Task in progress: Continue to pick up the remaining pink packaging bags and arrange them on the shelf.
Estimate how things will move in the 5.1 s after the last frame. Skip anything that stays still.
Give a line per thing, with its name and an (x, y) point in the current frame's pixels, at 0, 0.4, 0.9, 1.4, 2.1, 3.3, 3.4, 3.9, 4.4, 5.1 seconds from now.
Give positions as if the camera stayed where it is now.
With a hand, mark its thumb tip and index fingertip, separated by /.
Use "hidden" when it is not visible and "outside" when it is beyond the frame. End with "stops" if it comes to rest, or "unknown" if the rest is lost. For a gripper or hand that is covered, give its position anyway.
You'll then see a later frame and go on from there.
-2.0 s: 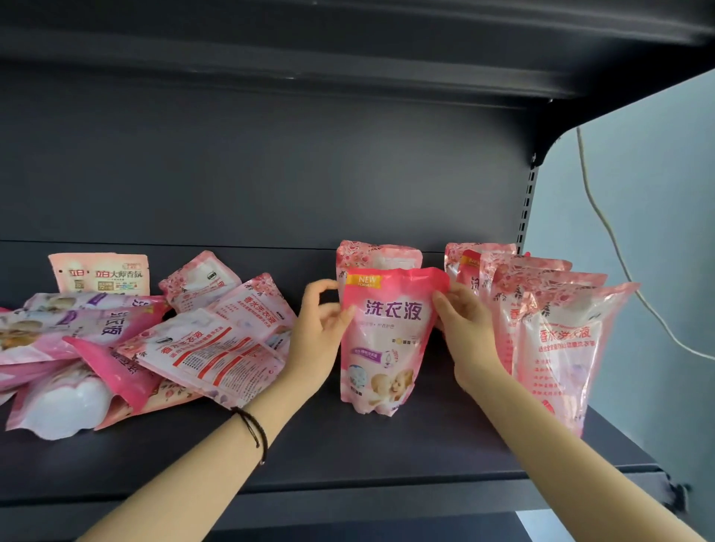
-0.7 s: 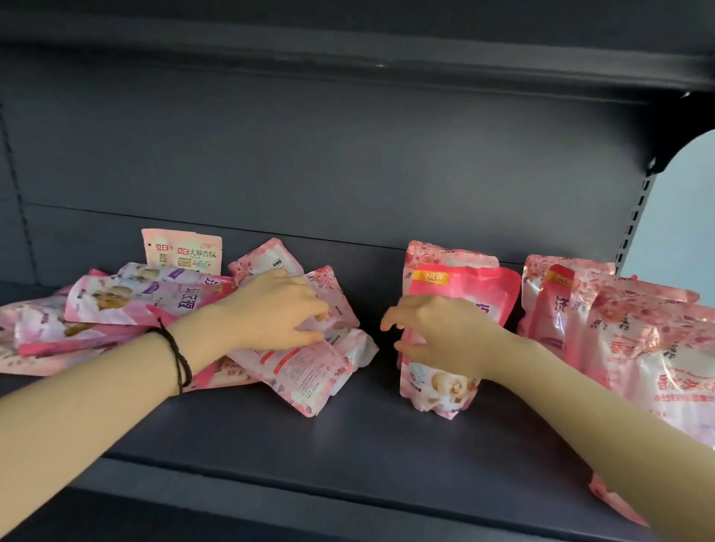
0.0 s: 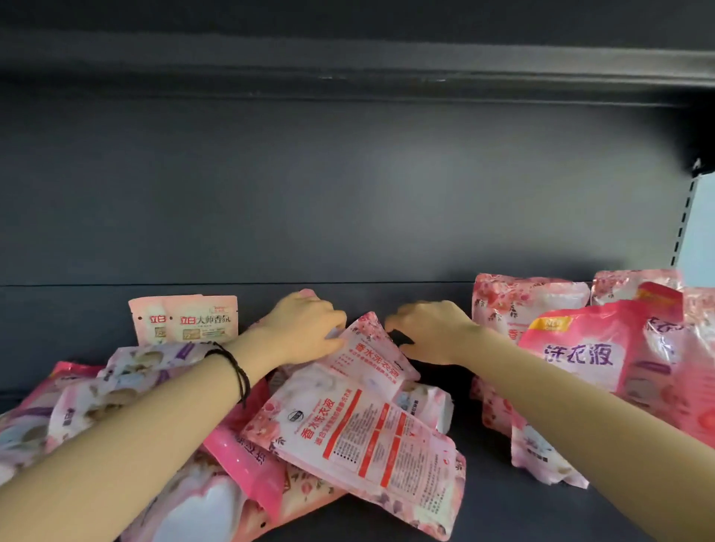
pale pink floral detergent pouch: (366, 358) (370, 361) (350, 324) (326, 267) (453, 276) (579, 410) (574, 407) (588, 396) stops
pale pink floral detergent pouch: (299, 297) (299, 297) (299, 297) (299, 297) (299, 297) (299, 297) (299, 297) (299, 297) (299, 297) (317, 352)
left hand: (344, 334)/(331, 334) (365, 330)/(356, 320) (336, 284)/(338, 294) (306, 200)/(309, 221) (416, 194)/(429, 209) (611, 511)/(594, 411) (605, 501)/(588, 405) (533, 443)/(511, 435) (308, 378)/(290, 364) (279, 305)/(267, 301)
right hand: (398, 338)/(385, 326) (385, 339)/(394, 355) (368, 268)/(363, 279) (364, 281)/(367, 281) (528, 267)/(526, 267) (638, 507)/(663, 416) (635, 500)/(647, 410) (667, 431)/(657, 427) (405, 379)/(385, 358) (330, 311)/(349, 313)

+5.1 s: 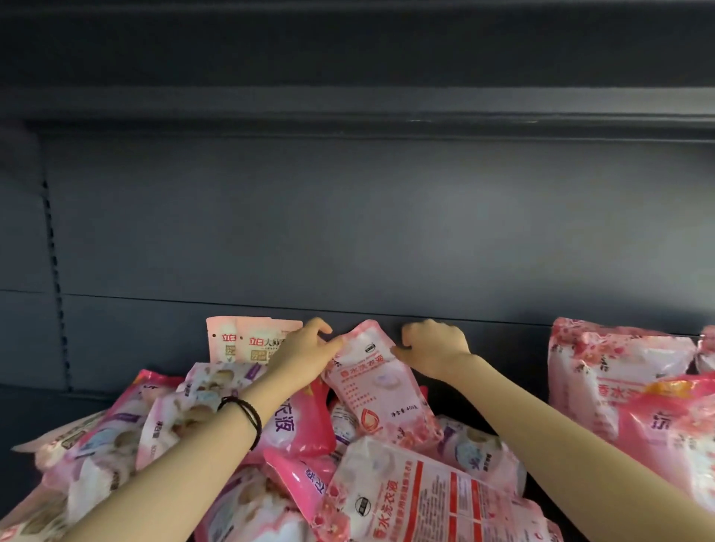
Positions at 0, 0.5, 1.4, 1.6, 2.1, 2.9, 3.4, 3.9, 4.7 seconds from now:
pale pink floral detergent pouch: (378, 386) (377, 384) (373, 379) (376, 367) (373, 316) (588, 399) outside outside outside
left hand: (345, 334)/(332, 329) (346, 342)/(328, 334) (336, 350)/(317, 339) (332, 339)/(304, 324) (346, 308)/(335, 274) (569, 351)/(505, 297) outside outside outside
right hand: (395, 345)/(413, 348) (395, 361)/(398, 347) (394, 350)/(391, 352) (403, 339)/(400, 345) (419, 292)/(420, 288) (704, 376)/outside outside outside outside

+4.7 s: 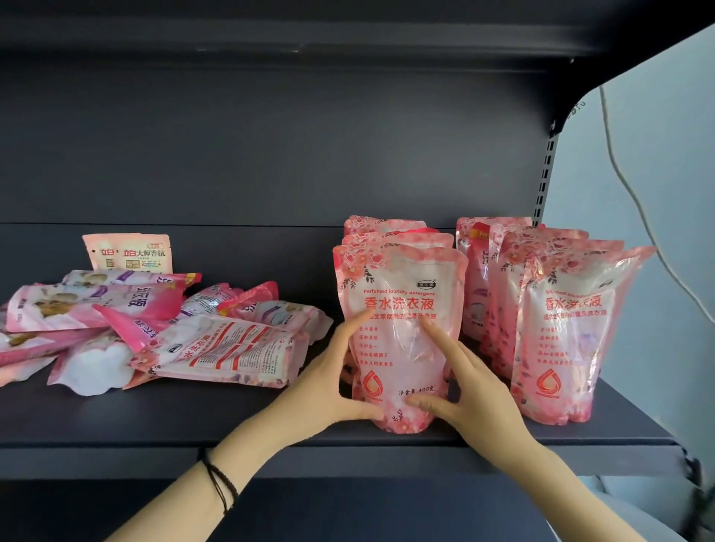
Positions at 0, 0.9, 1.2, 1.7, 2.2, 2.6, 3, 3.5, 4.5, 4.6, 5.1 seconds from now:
pale pink floral detergent pouch: (399, 335) (407, 312) stops
pink baby-print detergent pouch: (279, 313) (279, 313) (279, 313) (279, 313) (279, 313) (261, 310) (249, 267) (241, 265) (267, 264) (270, 265) (245, 233)
left hand: (394, 413)/(369, 309) (342, 326)/(339, 319) (278, 320)/(275, 314) (210, 285)/(212, 274) (236, 294)/(238, 288) (231, 291)/(235, 286) (224, 235)/(239, 241) (236, 234)/(231, 226) (260, 289)/(265, 253) (268, 285)/(269, 252) (235, 286)/(237, 279)
right hand: (404, 405)/(422, 319) (407, 337)/(407, 330) (310, 326)/(299, 311) (252, 276)/(244, 259) (256, 280)/(248, 269) (246, 283)/(248, 285) (267, 219)/(270, 220) (273, 235)/(292, 216) (289, 293)/(291, 246) (291, 293)/(289, 250) (266, 288)/(275, 282)

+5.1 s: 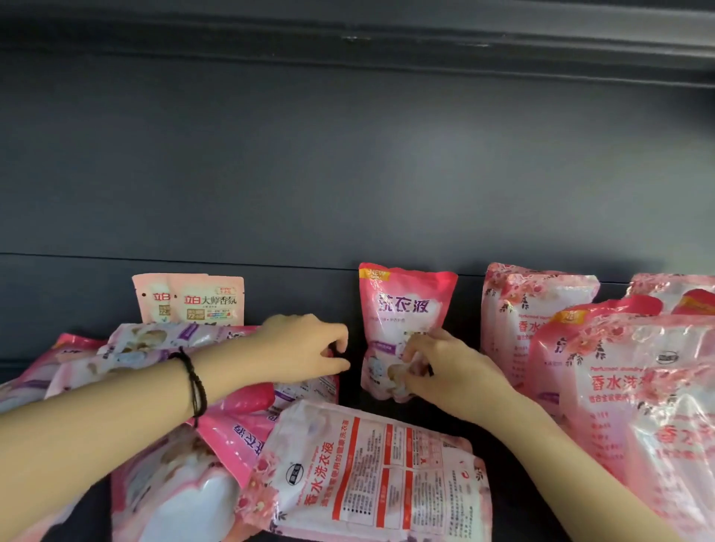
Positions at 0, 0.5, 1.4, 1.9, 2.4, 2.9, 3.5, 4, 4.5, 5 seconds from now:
pale pink detergent pouch with red text panels: (371, 475) (371, 475) (415, 382) (434, 369) (425, 360) (429, 347) stops
pink baby-print detergent pouch: (140, 374) (140, 374) (140, 374) (140, 374) (140, 374) (140, 374) (140, 374) (162, 388) (88, 332) (119, 342)
left hand: (351, 361)/(346, 346) (321, 399)/(317, 372) (344, 362)/(341, 333) (393, 356)/(393, 355) (358, 338)/(357, 329) (193, 373)/(205, 353) (166, 357)/(182, 343) (177, 340)/(189, 330) (123, 264)/(140, 267) (100, 302)/(116, 293)
right hand: (399, 368)/(403, 355) (366, 404)/(369, 396) (450, 338)/(450, 354) (482, 363)/(479, 358) (446, 351)/(472, 300) (339, 363)/(318, 339) (237, 354)/(232, 344) (260, 347)/(259, 334) (162, 234)/(120, 206) (190, 316)/(193, 330)

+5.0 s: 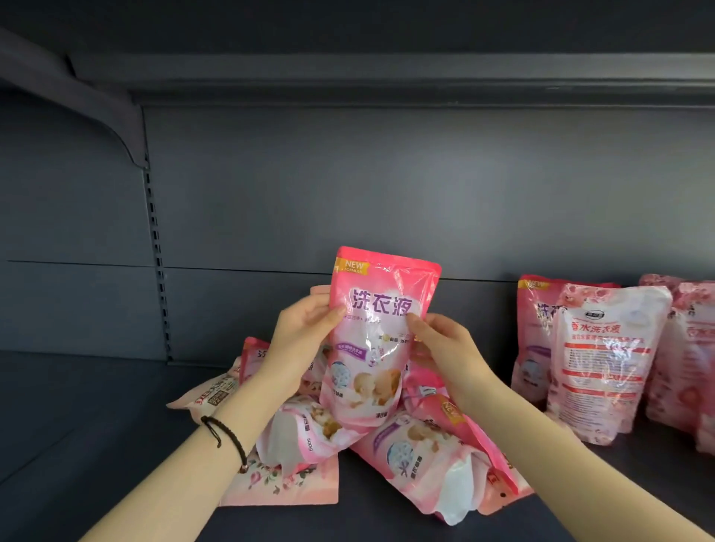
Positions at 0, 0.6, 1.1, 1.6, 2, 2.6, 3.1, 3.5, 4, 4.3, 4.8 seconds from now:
pink baby-print detergent pouch: (374, 338) (493, 294) (679, 370) (658, 393) (651, 375) stops
pink baby-print detergent pouch: (408, 343) (408, 343) (408, 343) (408, 343) (408, 343) (408, 343) (377, 360) (370, 329) (347, 317) (339, 318) (427, 285)
left hand: (346, 306)/(349, 299) (443, 257)/(445, 254) (605, 328)/(612, 323) (619, 358)/(624, 354) (566, 352)/(547, 347) (392, 345)/(376, 332) (377, 328)/(379, 322) (373, 283)/(371, 265) (326, 273)/(338, 279) (316, 273)/(327, 278) (382, 233)/(397, 244)
right hand: (406, 318)/(402, 331) (519, 262)/(531, 276) (703, 327)/(711, 338) (676, 352)/(672, 338) (697, 309)/(676, 283) (460, 347)/(444, 329) (421, 350)/(440, 356) (408, 289)/(410, 286) (357, 261)/(359, 263) (374, 325)/(378, 322) (473, 250)/(472, 257)

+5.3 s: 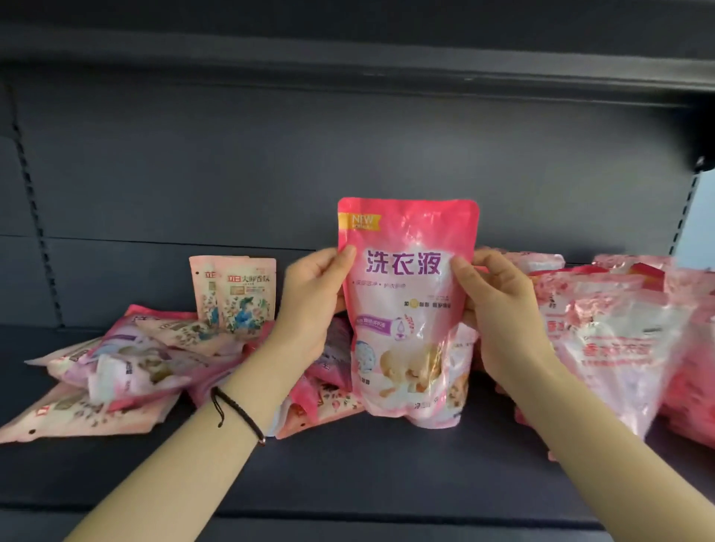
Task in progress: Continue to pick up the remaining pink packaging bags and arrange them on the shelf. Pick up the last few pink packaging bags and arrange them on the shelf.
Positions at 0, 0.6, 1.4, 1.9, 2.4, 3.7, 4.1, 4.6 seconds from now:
pink baby-print detergent pouch: (403, 307) (460, 377) (443, 368) stops
pink baby-print detergent pouch: (333, 355) (333, 355) (333, 355) (323, 340) (328, 309) (374, 281) (459, 369) (453, 380)
left hand: (353, 248)/(372, 258) (410, 317)/(418, 318) (260, 327)/(265, 314) (275, 326)/(285, 324) (287, 278)/(290, 270) (298, 180)/(305, 181) (422, 281)/(424, 280) (426, 308)/(433, 312)
right hand: (454, 258)/(448, 266) (506, 290)/(510, 248) (294, 323)/(292, 319) (327, 334)/(332, 340) (305, 257)/(307, 258) (432, 204)/(415, 204) (552, 311)/(543, 320) (530, 336)/(515, 335)

